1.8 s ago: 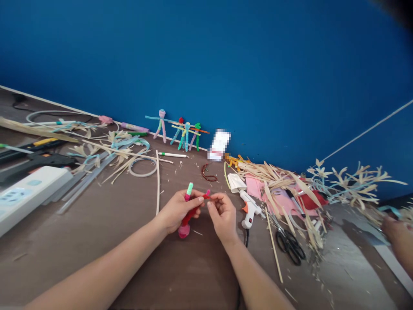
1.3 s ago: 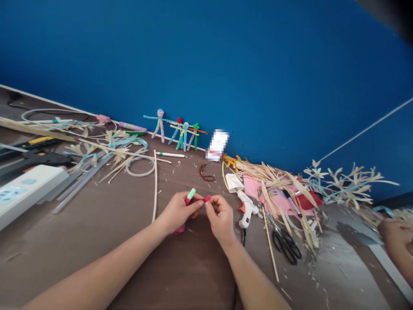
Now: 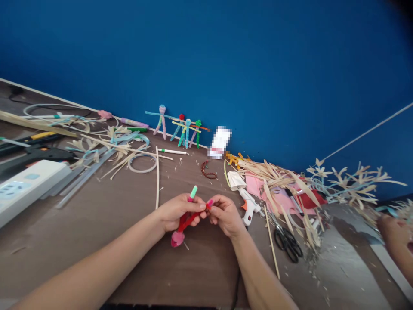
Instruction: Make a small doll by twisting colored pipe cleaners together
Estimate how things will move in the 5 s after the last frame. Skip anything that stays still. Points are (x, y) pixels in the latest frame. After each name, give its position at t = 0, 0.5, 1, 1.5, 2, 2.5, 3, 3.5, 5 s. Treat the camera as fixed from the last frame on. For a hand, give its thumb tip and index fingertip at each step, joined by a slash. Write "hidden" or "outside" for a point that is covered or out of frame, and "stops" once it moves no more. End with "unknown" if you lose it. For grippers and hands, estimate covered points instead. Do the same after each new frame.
red pipe cleaner doll: (187, 220) (193, 208) (196, 204) (197, 203) (197, 204) (197, 199) stops
white hot glue gun: (250, 205) (250, 205) (250, 205) (250, 205) (250, 205) (250, 205) (250, 207) (256, 210) (247, 211)
left hand: (207, 207)/(204, 211) (209, 204)/(207, 208) (205, 205)/(208, 208) (203, 203)/(209, 204) (204, 204)/(209, 206) (204, 199)/(207, 199) (207, 203)/(211, 202) (208, 203)/(209, 202) (208, 204)/(208, 204)
right hand: (208, 209)/(208, 205) (208, 203)/(208, 203) (208, 203)/(209, 204) (208, 203)/(209, 204) (209, 203)/(210, 205) (246, 191)/(247, 195) (248, 213)/(251, 219) (259, 228)/(265, 221) (250, 230)/(255, 220)

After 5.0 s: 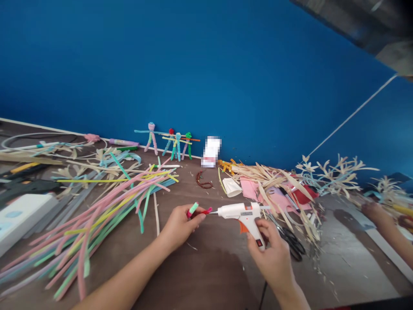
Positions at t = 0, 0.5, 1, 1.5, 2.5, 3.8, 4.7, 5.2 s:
red pipe cleaner doll: (196, 212) (192, 213) (190, 227) (190, 229) (186, 232) (200, 228) (194, 219) (197, 219)
white hot glue gun: (245, 216) (260, 207) (249, 207) stops
left hand: (206, 215)/(206, 215) (205, 212)/(205, 212) (207, 213)/(205, 216) (208, 216)/(205, 222) (206, 215)/(204, 221) (199, 221)/(205, 223) (197, 220)/(199, 226) (199, 220)/(204, 223)
right hand: (250, 234)/(254, 224) (260, 221)/(264, 218) (240, 209)/(240, 205) (208, 216)/(208, 215) (208, 216)/(207, 204) (207, 218)/(209, 222) (208, 221)/(205, 223) (207, 218)/(209, 222)

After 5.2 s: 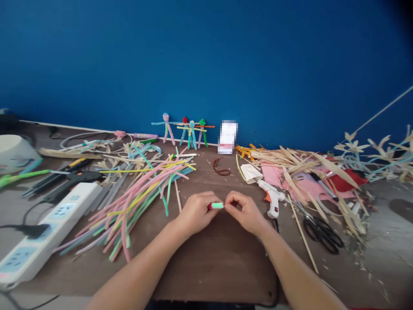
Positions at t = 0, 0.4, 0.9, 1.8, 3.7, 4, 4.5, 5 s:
red pipe cleaner doll: (215, 206) (177, 226) (130, 192) (144, 175) (113, 113) (201, 201) (209, 194) (203, 191)
lilac pipe cleaner: hidden hidden hidden hidden (154, 151) (221, 223) (237, 216) (237, 213)
pink pipe cleaner: hidden hidden hidden hidden (153, 88) (203, 167) (211, 170) hidden
left hand: (217, 206)/(222, 209) (191, 198)/(189, 198) (149, 181)/(146, 178) (163, 174)/(161, 175) (154, 122)/(161, 123) (221, 187)/(219, 188) (217, 178)/(217, 177) unknown
right hand: (225, 205)/(227, 208) (224, 204)/(222, 200) (226, 199)/(222, 200) (227, 198)/(223, 201) (227, 195)/(224, 198) (236, 188)/(227, 192) (227, 204)/(223, 184) (226, 208)/(217, 195)

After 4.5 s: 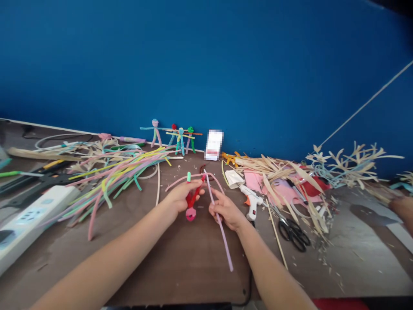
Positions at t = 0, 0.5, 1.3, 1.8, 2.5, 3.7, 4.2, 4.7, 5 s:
red pipe cleaner doll: (192, 198) (187, 195) (177, 190) (192, 212) (193, 207) stops
lilac pipe cleaner: (218, 219) (218, 216) (225, 212) (231, 194) (237, 195) (243, 203) (249, 210) (252, 222) (255, 228)
right hand: (209, 207)/(207, 189) (208, 211)/(200, 199) (217, 201)/(210, 194) (211, 199)/(209, 195) (216, 195)/(220, 195) (214, 198)/(216, 199) (211, 200)/(212, 201) (210, 203)/(210, 204) (210, 203)/(210, 205)

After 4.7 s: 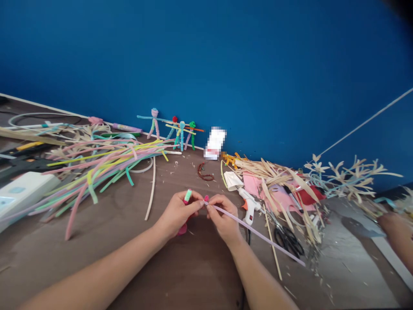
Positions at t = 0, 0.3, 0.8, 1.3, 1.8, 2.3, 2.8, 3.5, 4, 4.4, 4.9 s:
red pipe cleaner doll: (189, 209) (189, 209) (187, 220) (186, 222) (187, 219) (187, 220) (183, 215) (186, 217) stops
white hot glue gun: (250, 204) (250, 204) (250, 204) (250, 204) (250, 204) (250, 204) (250, 204) (257, 212) (248, 218) (242, 219) (242, 219)
lilac pipe cleaner: (254, 231) (257, 238) (252, 252) (252, 253) (251, 252) (241, 265) (245, 269) (231, 259) (225, 265) (226, 267) (227, 268)
left hand: (206, 201)/(203, 203) (206, 202)/(204, 203) (204, 205)/(202, 207) (204, 208)/(202, 210) (206, 203)/(201, 208) (204, 203)/(201, 206) (198, 198)/(194, 199) (200, 206)/(198, 208) stops
right hand: (209, 206)/(209, 208) (209, 206)/(209, 209) (209, 211)/(205, 212) (210, 212)/(207, 212) (211, 210)/(207, 211) (209, 212)/(203, 207) (244, 186)/(243, 187) (259, 218)/(259, 223) (243, 237)/(249, 226) (238, 238)/(246, 220) (240, 239)/(248, 220)

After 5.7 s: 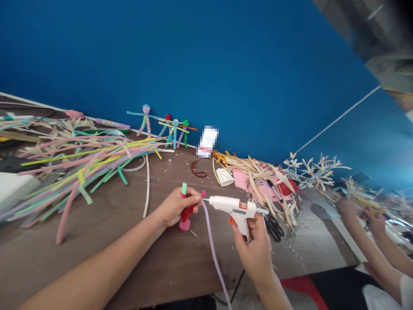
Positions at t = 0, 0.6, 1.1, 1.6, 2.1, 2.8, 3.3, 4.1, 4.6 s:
red pipe cleaner doll: (187, 211) (186, 211) (184, 208) (182, 205) (180, 202) (182, 202) stops
white hot glue gun: (236, 210) (237, 209) (246, 198) (238, 195) stops
lilac pipe cleaner: (214, 250) (215, 249) (218, 245) (216, 240) (223, 232) (232, 238) (234, 239) (232, 239) (231, 243)
left hand: (202, 198)/(198, 201) (201, 197)/(198, 201) (198, 192)/(194, 195) (198, 189)/(195, 193) (199, 190)/(197, 193) (201, 195)/(197, 199) (199, 197)/(195, 201) stops
right hand: (235, 227)/(241, 210) (237, 225)/(243, 210) (242, 201)/(243, 204) (221, 197)/(221, 192) (197, 193)/(196, 189) (200, 198)/(200, 195) (201, 200)/(200, 198) (200, 201)/(200, 198) (199, 204)/(200, 199)

